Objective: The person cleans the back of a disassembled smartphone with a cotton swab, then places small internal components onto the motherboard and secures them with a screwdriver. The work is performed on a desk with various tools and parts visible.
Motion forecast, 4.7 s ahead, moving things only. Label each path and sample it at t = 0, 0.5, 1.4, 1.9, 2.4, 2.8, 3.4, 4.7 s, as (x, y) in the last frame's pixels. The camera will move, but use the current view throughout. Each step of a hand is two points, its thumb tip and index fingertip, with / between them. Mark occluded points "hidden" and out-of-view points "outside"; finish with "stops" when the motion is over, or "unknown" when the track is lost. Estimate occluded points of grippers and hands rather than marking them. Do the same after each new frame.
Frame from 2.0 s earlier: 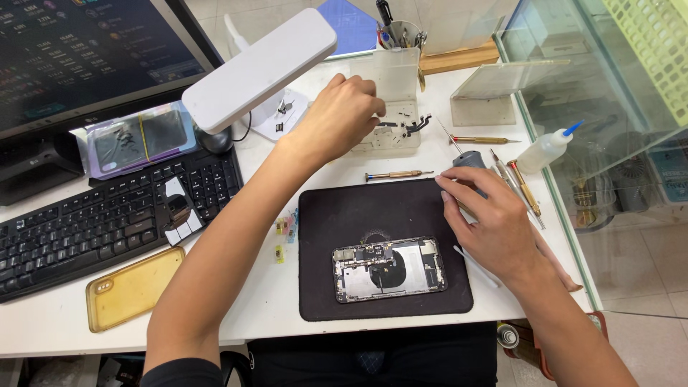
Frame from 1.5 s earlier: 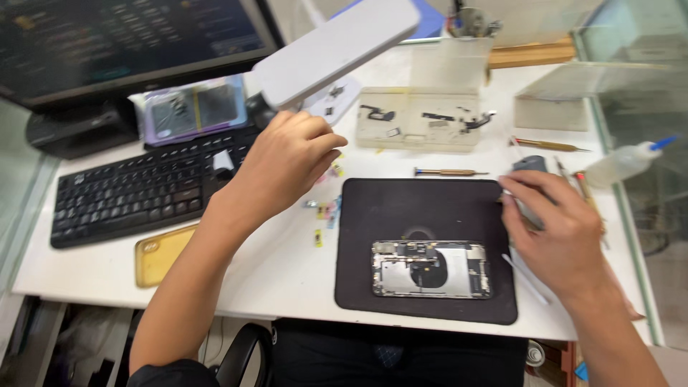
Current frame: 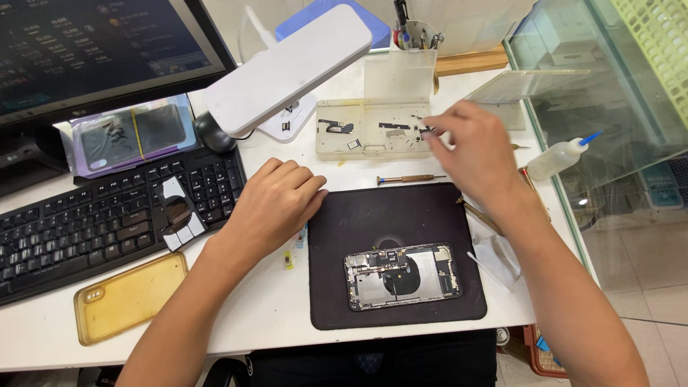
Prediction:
small silver metal cover plate: (394, 133) (394, 133) (396, 144) (379, 181) (356, 232) (350, 263) (346, 246) (351, 246)
left hand: (323, 197)/(318, 187) (319, 196)/(312, 187) (315, 198)/(309, 190) (315, 199)/(308, 192) (351, 238)/(358, 245) (345, 271)/(351, 282) (328, 268)/(324, 252) (336, 276)/(341, 249)
right hand: (431, 138)/(427, 125) (406, 138)/(404, 133) (404, 147)/(405, 142) (397, 142)/(402, 141) (383, 235)/(371, 224) (368, 275)/(364, 257) (363, 262)/(360, 247) (364, 265)/(361, 250)

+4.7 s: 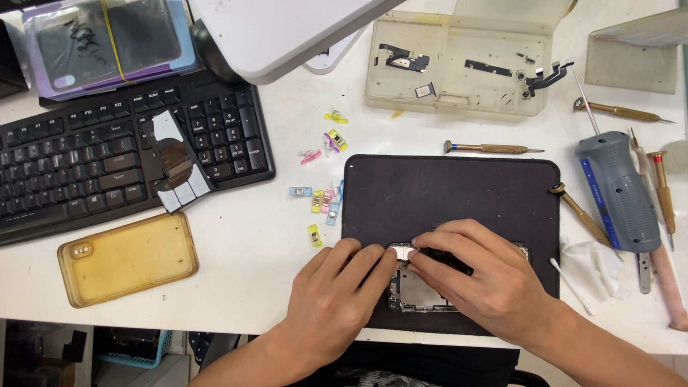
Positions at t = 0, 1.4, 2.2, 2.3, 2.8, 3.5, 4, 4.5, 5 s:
left hand: (377, 278)/(388, 250) (389, 279)/(390, 253) (376, 284)/(389, 254) (376, 285)/(389, 254) (366, 281)/(384, 252) (365, 282)/(388, 254) (371, 284)/(386, 252) (371, 286)/(390, 251) (357, 282)/(388, 247)
right hand: (415, 272)/(415, 256) (416, 268)/(423, 255) (417, 269)/(417, 257) (416, 271)/(417, 257) (416, 271)/(415, 255) (420, 271)/(417, 251) (424, 284)/(422, 261) stops

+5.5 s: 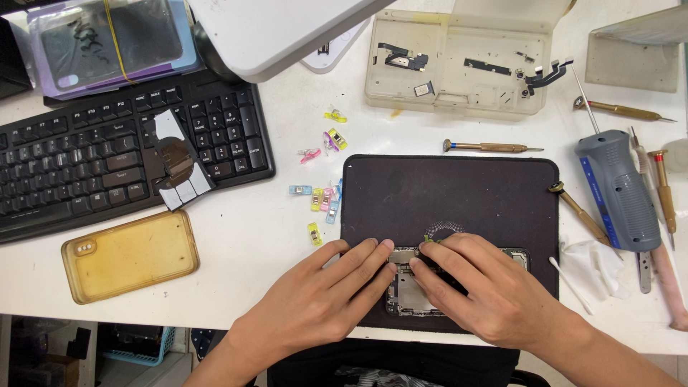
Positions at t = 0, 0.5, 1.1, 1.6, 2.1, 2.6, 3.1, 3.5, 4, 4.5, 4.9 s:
left hand: (364, 292)/(387, 262) (364, 291)/(390, 266) (363, 281)/(390, 254) (369, 285)/(391, 256) (374, 273)/(381, 266) (393, 282)/(392, 264) (376, 280)/(394, 256) (379, 280)/(393, 257) (389, 274)/(391, 257) stops
right hand: (423, 291)/(420, 264) (417, 277)/(418, 256) (414, 275)/(416, 257) (416, 272)/(419, 257) (423, 270)/(421, 256) (418, 272)/(421, 261) (414, 274)/(421, 265) (416, 274)/(420, 261) (415, 274)/(417, 261) (417, 270)/(417, 255) (416, 268)/(416, 254)

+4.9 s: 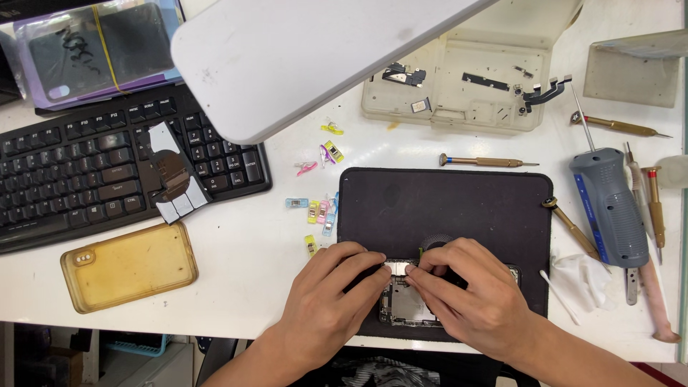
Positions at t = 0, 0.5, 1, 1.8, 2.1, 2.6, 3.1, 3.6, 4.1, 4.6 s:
small silver metal cover plate: (398, 268) (401, 267) (400, 269) (401, 271) (400, 269) (403, 271) (404, 269) (411, 274) stops
brass precision screwdriver with dark cap: (573, 229) (573, 229) (573, 229) (573, 229) (573, 229) (573, 229) (573, 229) (573, 229) (573, 229) (591, 229)
left hand: (383, 290)/(387, 270) (381, 295)/(389, 268) (369, 298)/(385, 268) (374, 297)/(396, 267) (373, 300)/(393, 266) (379, 304)/(394, 268) (397, 322)/(396, 270) (404, 337)/(398, 274) (407, 346)/(402, 285) (410, 345)/(405, 285)
right hand: (410, 282)/(411, 270) (421, 286)/(415, 270) (420, 292)/(413, 273) (413, 280)/(414, 266) (413, 282)/(417, 269) (414, 287)/(416, 270) (436, 276)/(429, 258) (528, 272)/(527, 256) (639, 285)/(650, 273) (585, 241)/(601, 240)

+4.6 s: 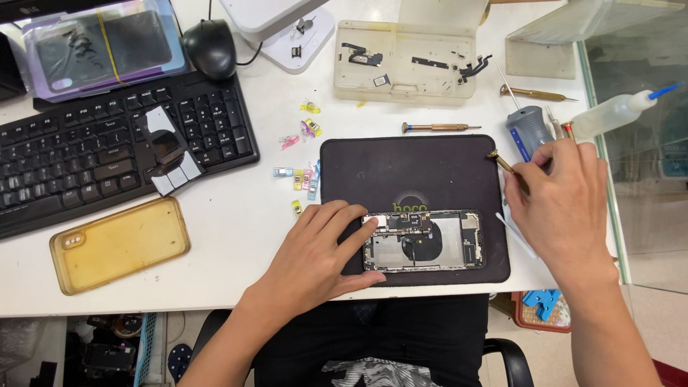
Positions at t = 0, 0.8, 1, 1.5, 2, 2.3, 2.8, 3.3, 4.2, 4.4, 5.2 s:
brass precision screwdriver with dark cap: (515, 175) (534, 48) (501, 48) (486, 56) (504, 74) (481, 180) (470, 186) (468, 185) (417, 207) stops
left hand: (381, 276)/(371, 221) (382, 279)/(374, 223) (383, 279)/(373, 223) (384, 281)/(375, 226) (381, 280)/(373, 224) (382, 276)/(374, 221) (382, 276)/(372, 219) (382, 276)/(372, 220) (373, 249)/(373, 217) (371, 248)/(373, 216) (370, 244)/(373, 218)
right hand: (509, 177)/(519, 175) (540, 42)/(543, 36) (488, 49)/(531, 15) (473, 61)/(526, 2) (485, 77)/(548, 21) (470, 186)/(518, 128) (460, 192)/(498, 138) (456, 192)/(492, 140) (401, 218)/(430, 161) (400, 216)/(427, 161) (395, 217)/(422, 162)

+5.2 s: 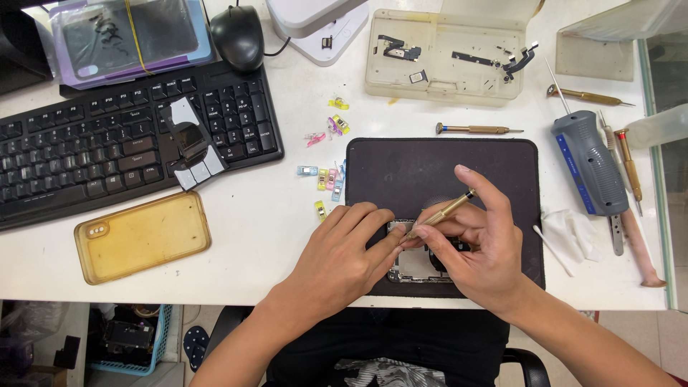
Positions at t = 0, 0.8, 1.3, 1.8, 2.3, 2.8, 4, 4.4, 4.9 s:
brass precision screwdriver with dark cap: (442, 215) (473, 224) (455, 221) (451, 222) (448, 230) hidden hidden (453, 223) (534, 154)
left hand: (394, 255)/(399, 228) (414, 282)/(400, 231) (412, 276)/(397, 230) (412, 276)/(399, 230) (410, 272)/(398, 231) (408, 270)/(397, 232) (406, 297)/(395, 234) (404, 291)/(396, 227) (405, 297)/(393, 215)
right hand: (423, 229)/(457, 172) (456, 226)/(502, 188) (433, 227)/(470, 188) (429, 228)/(465, 194) (427, 248)/(420, 228) (439, 254)/(424, 242) (418, 248)/(411, 225) (438, 240)/(420, 185) (523, 151)/(580, 94)

